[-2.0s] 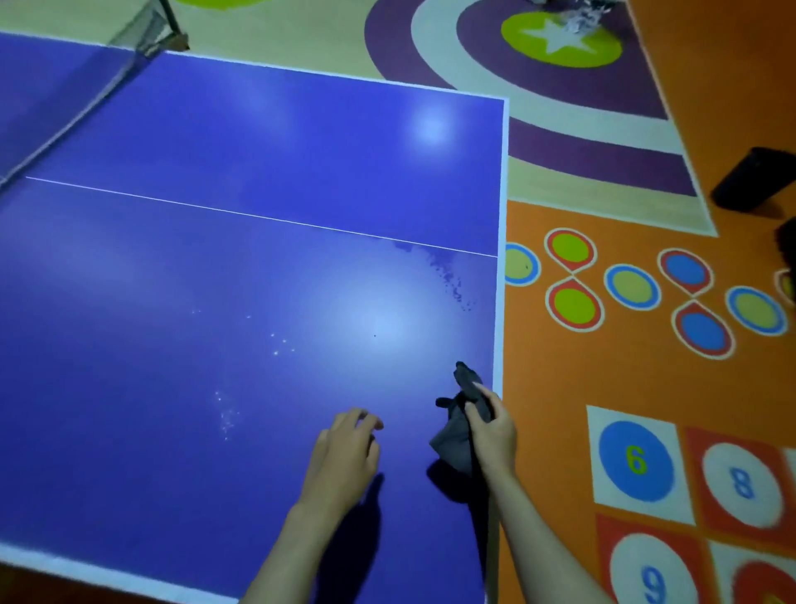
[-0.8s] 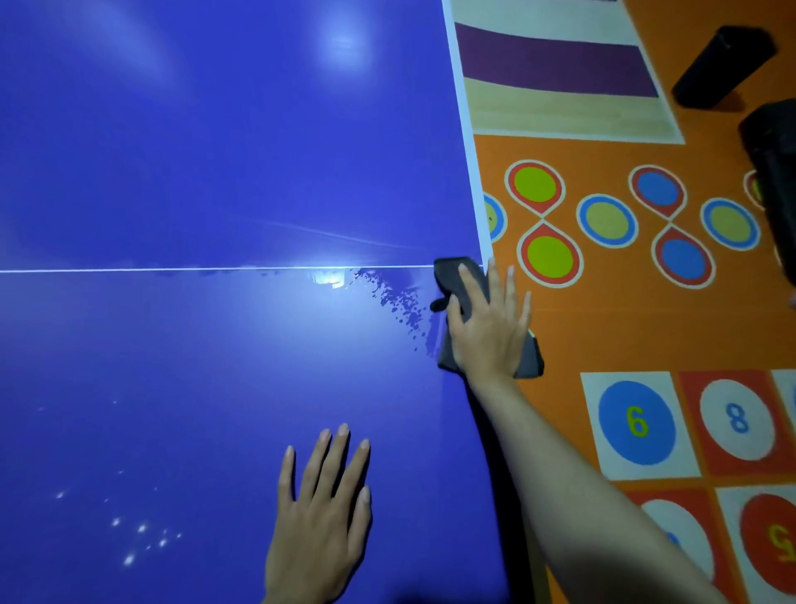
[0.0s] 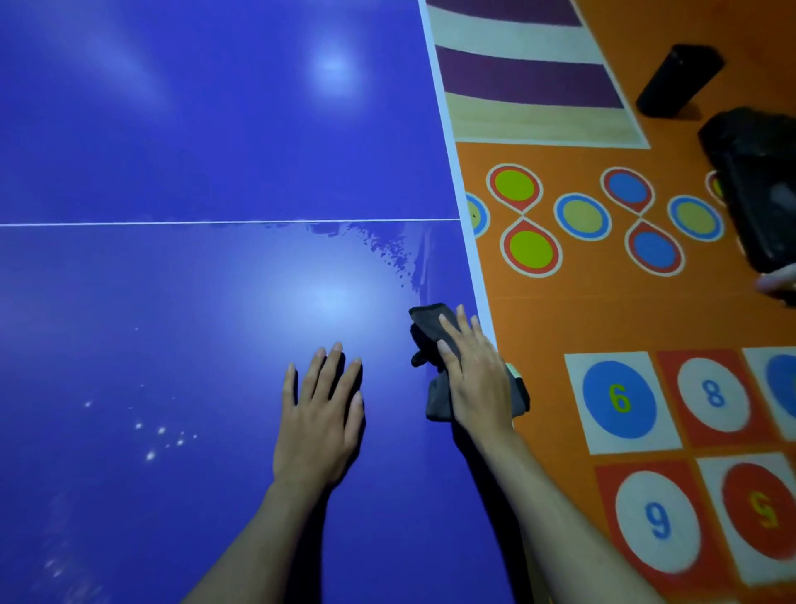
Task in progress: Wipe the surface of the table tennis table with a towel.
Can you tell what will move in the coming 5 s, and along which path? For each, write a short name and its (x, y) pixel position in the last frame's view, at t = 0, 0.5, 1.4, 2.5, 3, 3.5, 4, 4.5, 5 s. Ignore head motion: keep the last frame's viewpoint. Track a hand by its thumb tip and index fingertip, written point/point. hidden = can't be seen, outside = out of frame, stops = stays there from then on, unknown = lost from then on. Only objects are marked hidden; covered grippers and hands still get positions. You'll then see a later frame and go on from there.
dark gray towel: (463, 367) (461, 358) (426, 246) (387, 308) (376, 251) (378, 411) (349, 337) (332, 256) (307, 425)
left hand: (352, 400)/(351, 366) (353, 400)/(351, 364) (356, 400)/(351, 364) (302, 384)/(297, 352) (304, 382)/(297, 349) (290, 381)/(294, 348) (269, 399)/(259, 357) (275, 394)/(269, 353) (229, 395)/(229, 352)
right hand: (441, 342)/(444, 316) (413, 352)/(423, 318) (396, 239)/(404, 215) (350, 315)/(357, 278) (345, 254)/(348, 228) (333, 423)/(334, 379) (313, 330)/(336, 287) (297, 253)/(318, 218) (259, 424)/(279, 371)

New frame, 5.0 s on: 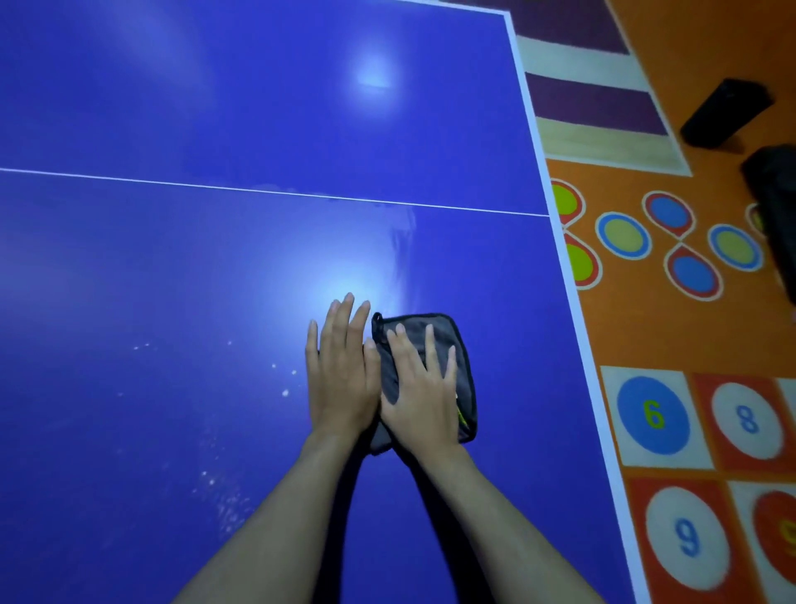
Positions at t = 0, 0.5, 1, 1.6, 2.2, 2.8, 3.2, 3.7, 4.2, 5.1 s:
dark gray towel: (420, 381) (389, 352) (400, 231) (343, 356) (309, 355) (341, 223) (288, 295) (220, 405) (279, 236) (169, 393)
left hand: (365, 343)/(362, 306) (259, 270)/(259, 249) (264, 260)/(266, 237) (254, 258)/(250, 235) (175, 290)/(175, 272) (168, 264)/(168, 237) (163, 257)/(164, 235) (98, 315)/(104, 295) (109, 321)/(109, 294) (87, 316)/(97, 292)
right hand: (378, 375)/(395, 330) (353, 346)/(375, 304) (369, 221)/(394, 197) (305, 348)/(333, 307) (273, 345)/(304, 305) (311, 212)/(336, 189) (256, 286)/(285, 253) (184, 396)/(220, 346) (244, 226)/(272, 200) (132, 391)/(164, 340)

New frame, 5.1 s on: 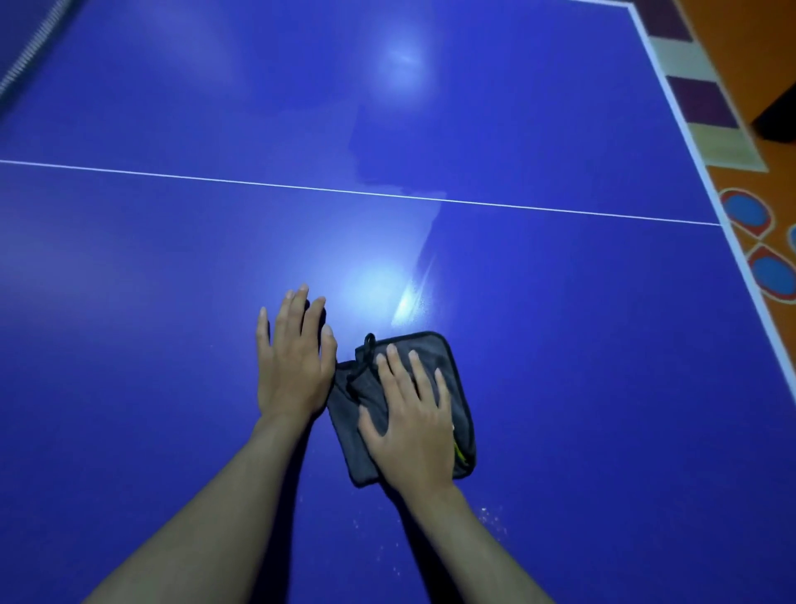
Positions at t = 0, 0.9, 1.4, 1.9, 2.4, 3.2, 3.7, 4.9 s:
dark gray towel: (403, 407) (412, 230) (369, 363) (354, 358) (364, 226) (338, 367) outside (381, 415)
left hand: (320, 329)/(317, 305) (330, 329)/(320, 297) (305, 321)/(306, 293) (270, 335)/(268, 307) (279, 342)/(274, 311) (248, 338)/(258, 305) (208, 516)/(226, 463) (253, 545)/(251, 490)
right hand: (368, 404)/(388, 354) (386, 221)/(402, 197) (330, 357)/(349, 315) (319, 350)/(338, 308) (335, 216)/(349, 191) (303, 360)/(326, 320) outside/(299, 536) (349, 402)/(374, 361)

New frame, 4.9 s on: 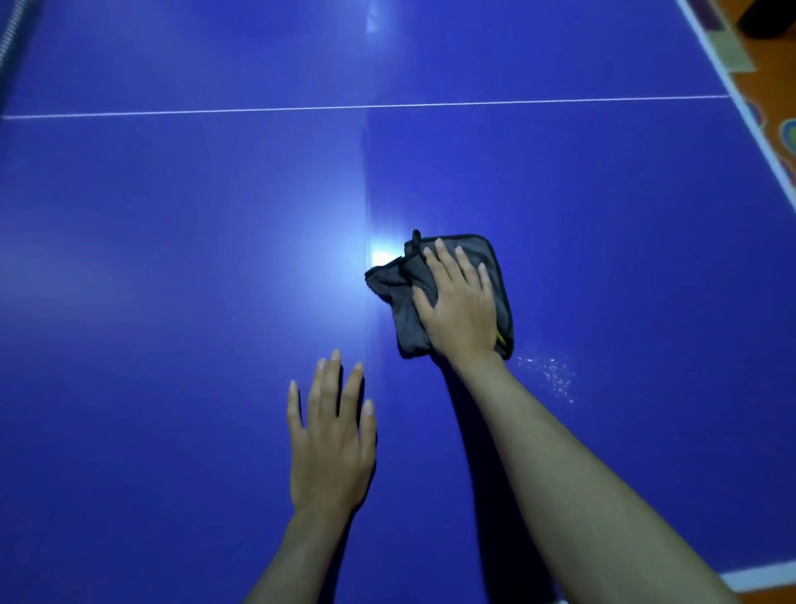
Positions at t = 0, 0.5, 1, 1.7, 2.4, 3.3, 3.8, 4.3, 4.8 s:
dark gray towel: (448, 296) (481, 368) (547, 592) (490, 306) (582, 482) (592, 334) (611, 357) (718, 571) (669, 369)
left hand: (361, 408)/(348, 367) (368, 409)/(354, 372) (427, 474)/(407, 435) (406, 360)/(394, 334) (482, 465)/(464, 429) (523, 409)/(504, 379) (562, 436)/(541, 404) (686, 557)/(636, 503) (632, 430)/(605, 396)
right hand: (419, 286)/(432, 252) (452, 359)/(468, 319) (514, 586)/(533, 520) (465, 297)/(471, 263) (549, 472)/(563, 420) (566, 320)/(576, 283) (588, 352)/(588, 312) (691, 573)/(684, 505) (640, 355)/(653, 316)

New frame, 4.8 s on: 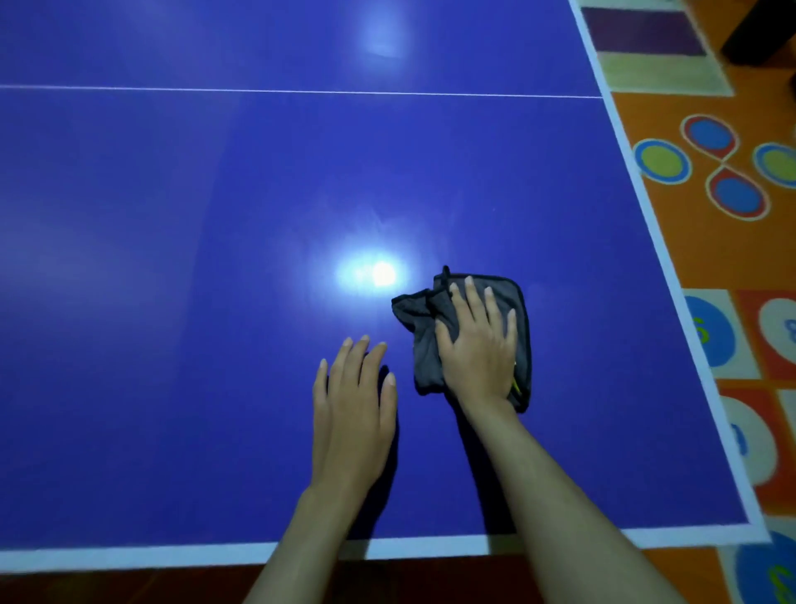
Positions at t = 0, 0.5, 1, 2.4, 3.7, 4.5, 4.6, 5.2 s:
dark gray towel: (469, 339) (479, 265) (536, 499) (561, 335) (609, 247) (701, 494) (700, 482) (636, 260)
left hand: (384, 379)/(377, 350) (394, 354)/(390, 328) (460, 453)/(445, 418) (504, 407)/(490, 369) (553, 341)/(541, 310) (645, 446)/(604, 405) (638, 437)/(601, 398) (591, 329)/(571, 305)
right hand: (441, 323)/(461, 288) (454, 254)/(467, 227) (503, 489)/(522, 438) (534, 323)/(544, 289) (586, 230)/(602, 204) (669, 483)/(679, 432) (665, 474)/(673, 422) (612, 244)/(624, 217)

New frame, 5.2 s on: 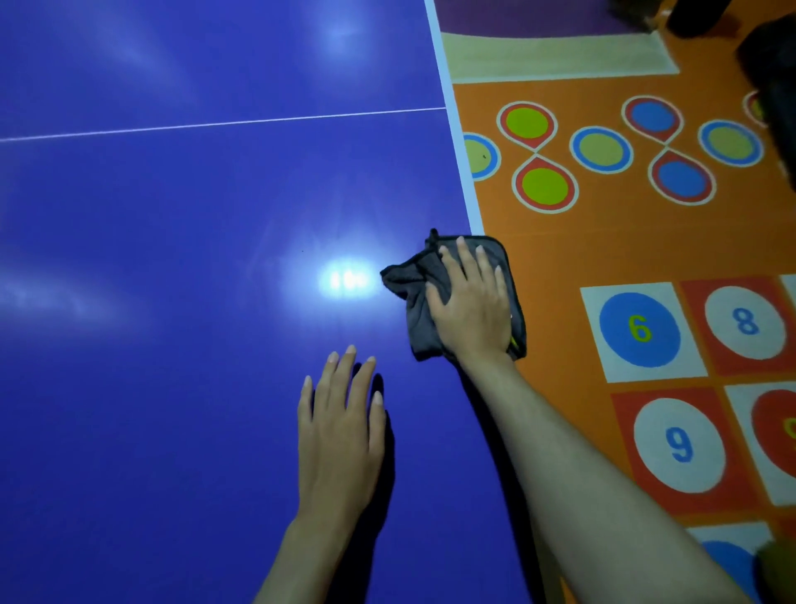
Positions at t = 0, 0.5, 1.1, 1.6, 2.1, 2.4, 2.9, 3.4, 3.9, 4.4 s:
dark gray towel: (461, 298) (470, 358) (509, 586) (479, 592) outside outside outside (116, 477) (379, 473) (487, 442)
left hand: (370, 398)/(365, 365) (381, 444)/(377, 407) outside/(415, 557) outside/(295, 586) outside/(14, 575) outside outside outside (190, 507)/(211, 463) (302, 466)/(309, 426)
right hand: (430, 283)/(449, 249) (445, 347)/(464, 308) (474, 573)/(500, 520) (440, 569)/(472, 517) (166, 587)/(204, 533) (9, 600)/(45, 541) outside (94, 465)/(111, 414) (351, 454)/(370, 407) (455, 423)/(475, 377)

